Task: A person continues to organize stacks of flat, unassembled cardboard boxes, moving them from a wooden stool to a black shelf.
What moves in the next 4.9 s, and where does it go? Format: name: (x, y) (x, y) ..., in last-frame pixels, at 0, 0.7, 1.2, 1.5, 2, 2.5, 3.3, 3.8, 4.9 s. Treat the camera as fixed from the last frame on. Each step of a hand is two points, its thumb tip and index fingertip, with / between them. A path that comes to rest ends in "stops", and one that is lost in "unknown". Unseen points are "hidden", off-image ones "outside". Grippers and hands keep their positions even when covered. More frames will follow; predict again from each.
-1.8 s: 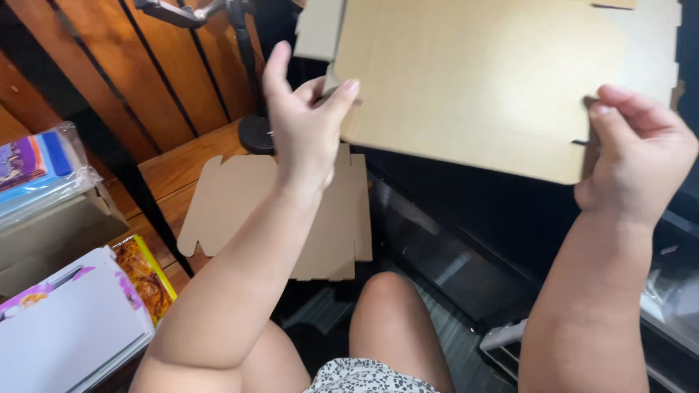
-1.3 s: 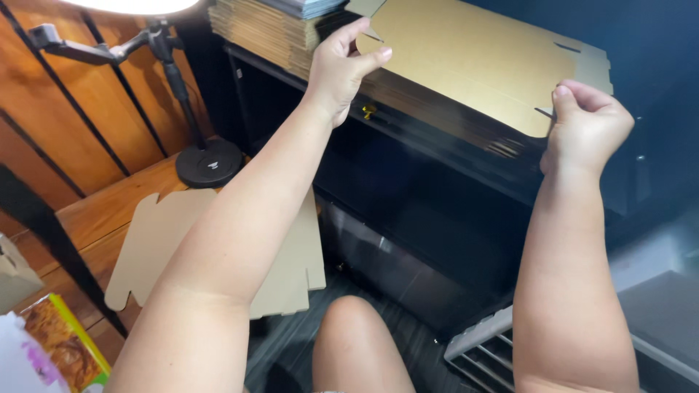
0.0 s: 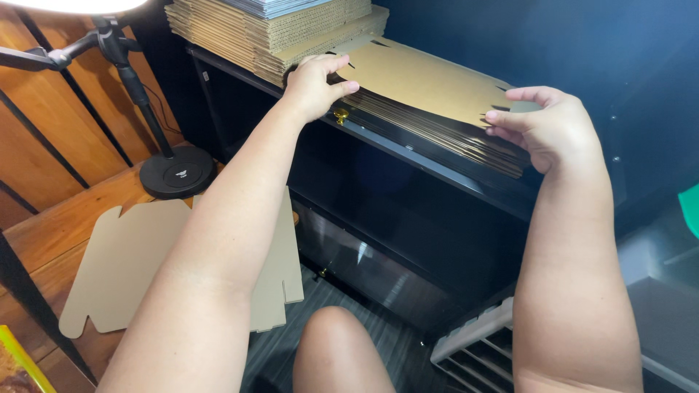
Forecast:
flat brown cardboard box blank: (421, 82) (431, 81) (435, 81) (437, 82) (296, 149) stops
flat brown cardboard box blank: (169, 260) (169, 260) (169, 260) (169, 260) (169, 260) (169, 260) (179, 274) (174, 273) (174, 269)
left hand: (364, 90)/(354, 58) (360, 97)/(356, 70) (364, 95)/(358, 74) (364, 96)/(359, 76) (361, 96)/(350, 67) (202, 244)/(187, 230) (108, 309)/(43, 322) (109, 310)/(37, 327) (285, 284)/(248, 276)
right hand: (490, 122)/(507, 100) (488, 133)/(500, 125) (488, 138)/(491, 135) (490, 138)/(493, 128) (506, 115)/(517, 106) (364, 186)/(362, 182) (292, 266)/(303, 253) (296, 266)/(300, 256) (298, 261)/(295, 255)

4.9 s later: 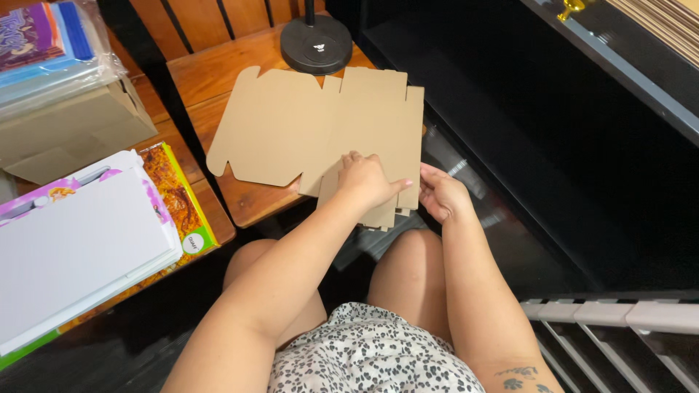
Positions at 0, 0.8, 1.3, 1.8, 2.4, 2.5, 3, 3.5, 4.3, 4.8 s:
flat brown cardboard box blank: (325, 136) (333, 135) (335, 134) (301, 127) (288, 136) (291, 144) (308, 165) (343, 118) (326, 91) outside
left hand: (412, 188)/(372, 168) (426, 180)/(382, 162) (391, 153)/(381, 162) (244, 129)/(244, 124) (241, 154)/(229, 142) (242, 158)/(230, 147) (239, 156)/(229, 151) (264, 144)/(237, 143) (244, 159)/(227, 148) (301, 94)/(287, 91)
right hand: (418, 171)/(415, 163) (419, 166)/(417, 160) (420, 171)/(418, 168) (415, 167)/(421, 163) (390, 151)/(389, 155) (377, 147)/(368, 159) (346, 166)/(349, 163) (358, 143)/(368, 142) (400, 144)/(407, 139) (556, 110)/(571, 101)

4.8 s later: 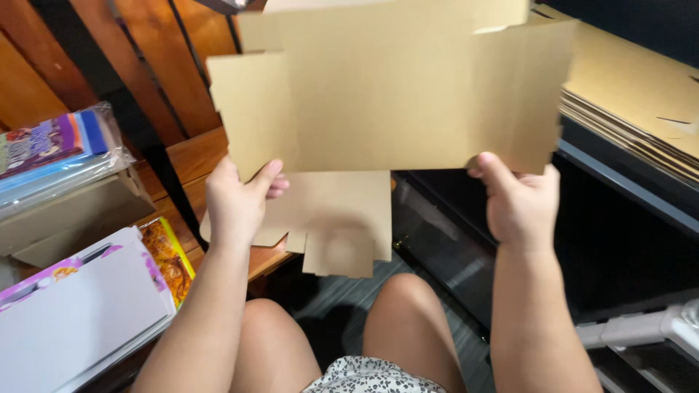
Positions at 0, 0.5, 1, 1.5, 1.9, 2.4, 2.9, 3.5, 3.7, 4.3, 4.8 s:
flat brown cardboard box blank: (388, 93) (632, 44) (631, 44) (616, 55) (606, 64) (606, 69) (605, 71) (604, 71) (604, 71) (604, 71) hidden
flat brown cardboard box blank: (311, 207) (311, 207) (311, 207) (311, 207) (311, 207) (311, 207) (311, 207) (311, 207) (311, 207) (311, 207) (287, 212)
left hand: (278, 167)/(267, 166) (451, 41)/(456, 30) (489, 21)/(501, 16) (498, 37)/(500, 21) (495, 46)/(497, 31) (494, 49)/(498, 40) (490, 47)/(496, 44) (469, 71)/(466, 55) (402, 139)/(401, 125) (226, 234)/(211, 226) (231, 240)/(196, 233)
right hand: (479, 162)/(488, 155) outside outside (684, 135)/(693, 126) outside/(698, 134) (697, 143)/(691, 143) (689, 145)/(691, 145) outside (657, 156)/(661, 156) (396, 228)/(401, 219) (389, 240)/(394, 227)

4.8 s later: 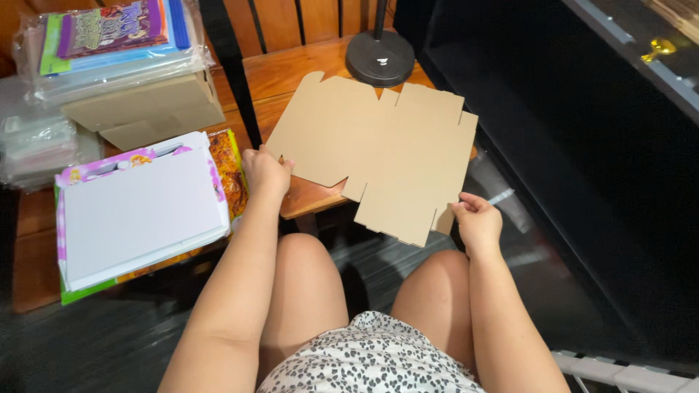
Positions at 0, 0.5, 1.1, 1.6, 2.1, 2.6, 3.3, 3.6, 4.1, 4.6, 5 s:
flat brown cardboard box blank: (377, 147) (365, 147) (367, 148) (380, 149) (380, 147) (383, 148) (384, 148) (385, 146) (391, 145) (389, 144) (352, 141)
left hand: (292, 166)/(261, 150) (274, 159)/(253, 151) (278, 164)/(261, 154) (318, 163)/(301, 145) (404, 209)/(402, 192) (475, 215)/(434, 193) (468, 211)/(429, 186) (464, 205)/(430, 185) (461, 188)/(441, 184) (364, 150)/(365, 145) (292, 172)/(287, 149)
right hand: (453, 208)/(462, 196) (449, 210)/(463, 198) (457, 206)/(465, 196) (465, 204)/(469, 196) (472, 203)/(470, 199) (476, 202)/(474, 194) (478, 196)/(476, 189) (478, 195)/(477, 189) (477, 197)/(474, 193) (464, 192)/(464, 186) (393, 180)/(396, 176)

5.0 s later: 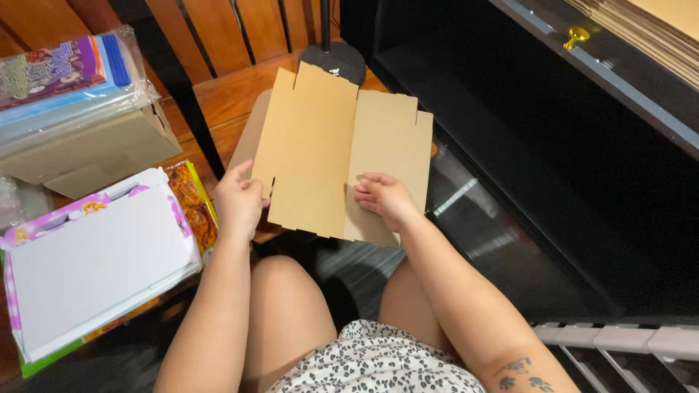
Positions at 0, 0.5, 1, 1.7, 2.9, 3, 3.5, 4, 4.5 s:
flat brown cardboard box blank: (308, 153) (305, 161) (316, 156) (343, 144) (453, 60) (521, 45) outside outside outside
left hand: (257, 191)/(249, 169) (263, 197)/(249, 185) (258, 171)/(231, 163) (278, 133)/(261, 125) (332, 142)/(322, 114) (398, 150)/(375, 86) (674, 1)/outside (660, 0)/outside (648, 14)/outside
right hand: (360, 184)/(363, 180) (333, 181)/(338, 184) (361, 179)/(361, 165) (473, 139)/(421, 144) (570, 171)/(591, 133) (666, 166)/(687, 130) outside outside outside

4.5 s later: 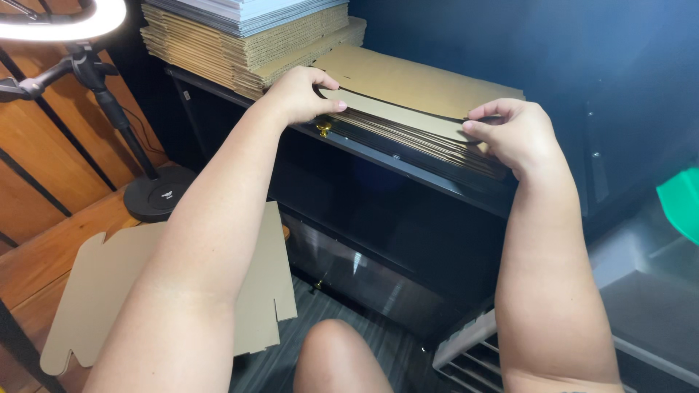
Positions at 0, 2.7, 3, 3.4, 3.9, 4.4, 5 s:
left hand: (348, 113)/(341, 94) (85, 328)/(71, 323) (84, 326)/(64, 325) (106, 319)/(45, 325) (101, 323)/(20, 336) (85, 342)/(15, 349) (76, 343)/(25, 345)

